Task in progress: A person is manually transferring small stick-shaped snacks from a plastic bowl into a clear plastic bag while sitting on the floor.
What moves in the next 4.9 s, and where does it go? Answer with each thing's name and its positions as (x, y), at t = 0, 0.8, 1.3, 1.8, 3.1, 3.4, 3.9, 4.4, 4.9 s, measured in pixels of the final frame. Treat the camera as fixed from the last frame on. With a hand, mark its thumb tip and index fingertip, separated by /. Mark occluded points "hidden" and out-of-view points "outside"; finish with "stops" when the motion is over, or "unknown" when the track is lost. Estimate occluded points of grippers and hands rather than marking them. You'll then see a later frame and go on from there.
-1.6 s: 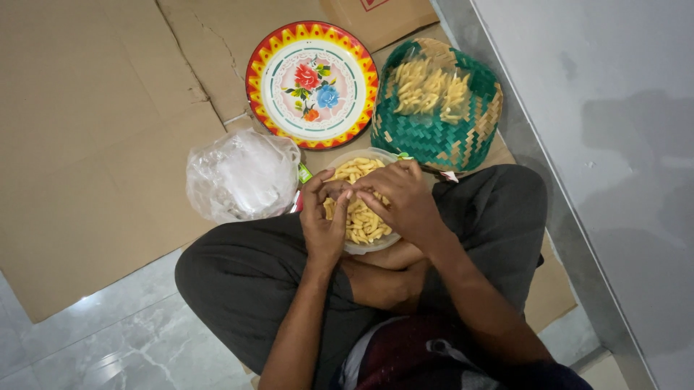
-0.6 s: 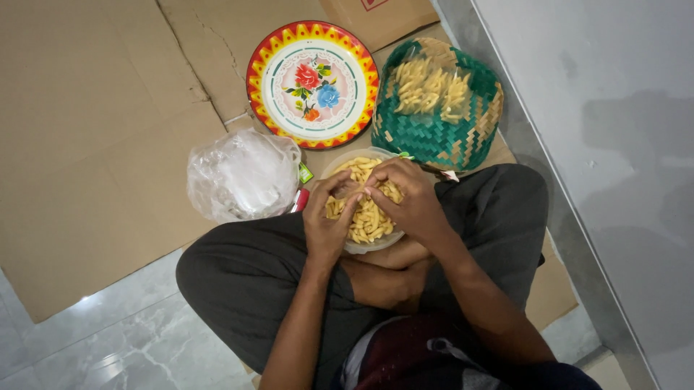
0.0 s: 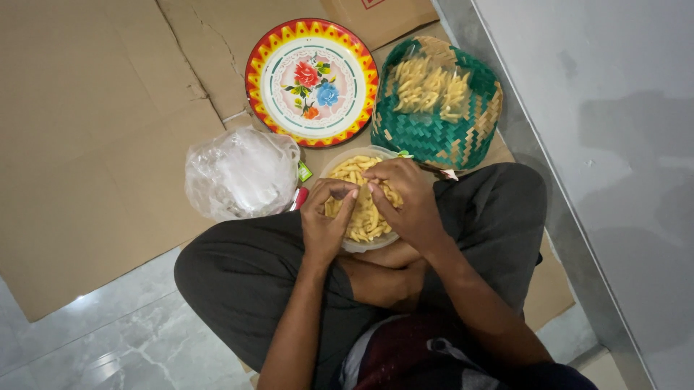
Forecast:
small clear plastic bag: (359, 203) (363, 206) (365, 208) (365, 210) (363, 213) (364, 213) (361, 214) (363, 219) (366, 221)
left hand: (358, 192)/(356, 190) (362, 193)/(362, 189) (362, 194)/(361, 191) (365, 197)/(363, 194) (363, 204)/(360, 200) (371, 209)/(367, 206) (370, 214)/(352, 197) (372, 219)/(354, 198) (370, 218)/(361, 209)
right hand: (371, 181)/(363, 174) (380, 174)/(376, 173) (374, 181)/(374, 178) (396, 164)/(391, 166) (393, 175)/(400, 175) (392, 179)/(400, 176) (374, 195)/(367, 195) (367, 209)/(367, 209) (368, 208)/(370, 214)

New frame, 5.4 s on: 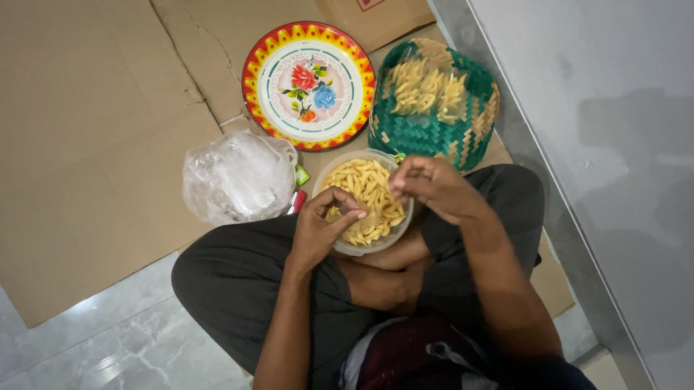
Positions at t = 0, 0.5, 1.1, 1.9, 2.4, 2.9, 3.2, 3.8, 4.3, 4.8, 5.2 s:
small clear plastic bag: (362, 220) (354, 217) (350, 217) (350, 208) (352, 208) (349, 205) (352, 208) stops
left hand: (367, 216)/(359, 208) (355, 211)/(346, 205) (353, 207)/(346, 200) (351, 205)/(340, 202) (353, 207)/(338, 205) (361, 211)/(354, 195) (364, 212)/(366, 195) (371, 219)/(366, 175) (363, 226)/(363, 185) stops
right hand: (395, 182)/(395, 182) (450, 151)/(445, 145) (453, 148)/(441, 137) (366, 209)/(358, 199) (368, 205)/(359, 197) (364, 208)/(349, 201) (365, 211)/(352, 204) (366, 223)/(357, 215) (360, 231)/(344, 222) (375, 222)/(363, 217) (380, 224)/(361, 216)

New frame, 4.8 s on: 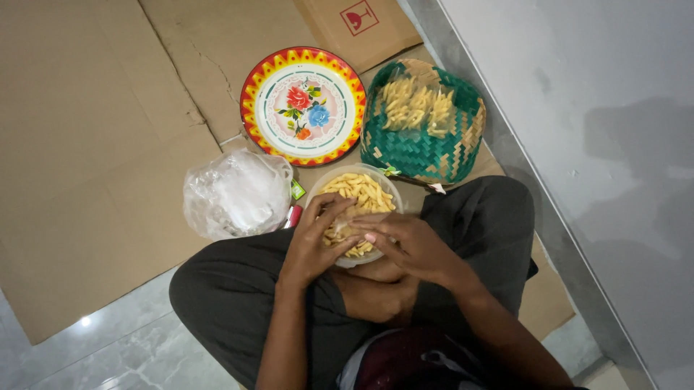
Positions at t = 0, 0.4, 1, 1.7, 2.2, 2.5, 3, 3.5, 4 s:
small clear plastic bag: (344, 225) (346, 221) (345, 217) (307, 194) (318, 200) (331, 201) (332, 204) (333, 205) (320, 202)
yellow snack stick: hidden hidden hidden hidden (356, 204) (381, 195) (355, 213) (334, 207) (316, 201)
left hand: (360, 239)/(356, 200) (356, 236)/(355, 195) (359, 227)/(358, 198) (324, 196)/(295, 172) (334, 202)/(304, 176) (343, 207)/(320, 179) (344, 205)/(323, 178) (338, 208)/(324, 181) (323, 202)/(304, 180)
right hand: (366, 232)/(356, 228) (371, 233)/(354, 226) (379, 232)/(358, 213) (374, 225)/(365, 229) (364, 211)/(360, 200) (391, 202)/(379, 185) (356, 220)/(355, 207) (362, 219)/(356, 209) (373, 222)/(370, 219)

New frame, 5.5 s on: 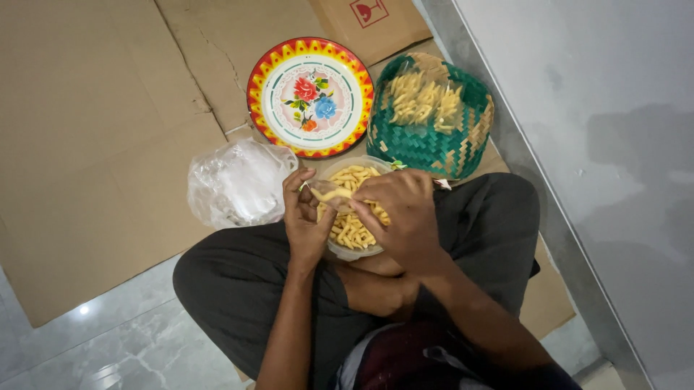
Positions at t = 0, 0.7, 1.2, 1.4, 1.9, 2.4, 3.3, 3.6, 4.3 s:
small clear plastic bag: (330, 195) (335, 194) (343, 195) (346, 196) (349, 199) (310, 183) (313, 187) stops
left hand: (339, 199)/(313, 172) (344, 199)/(317, 172) (330, 200)/(323, 171) (332, 199)/(328, 174) (332, 199)/(333, 179) (295, 190)/(286, 172) (299, 189)/(292, 172) stops
right hand: (351, 200)/(352, 192) (352, 213)/(346, 193) (365, 209)/(356, 194) (359, 211)/(353, 195) (353, 210)/(345, 198) (381, 192)/(367, 177) (353, 230)/(352, 227) (343, 236)/(350, 219) (382, 178)/(385, 180)

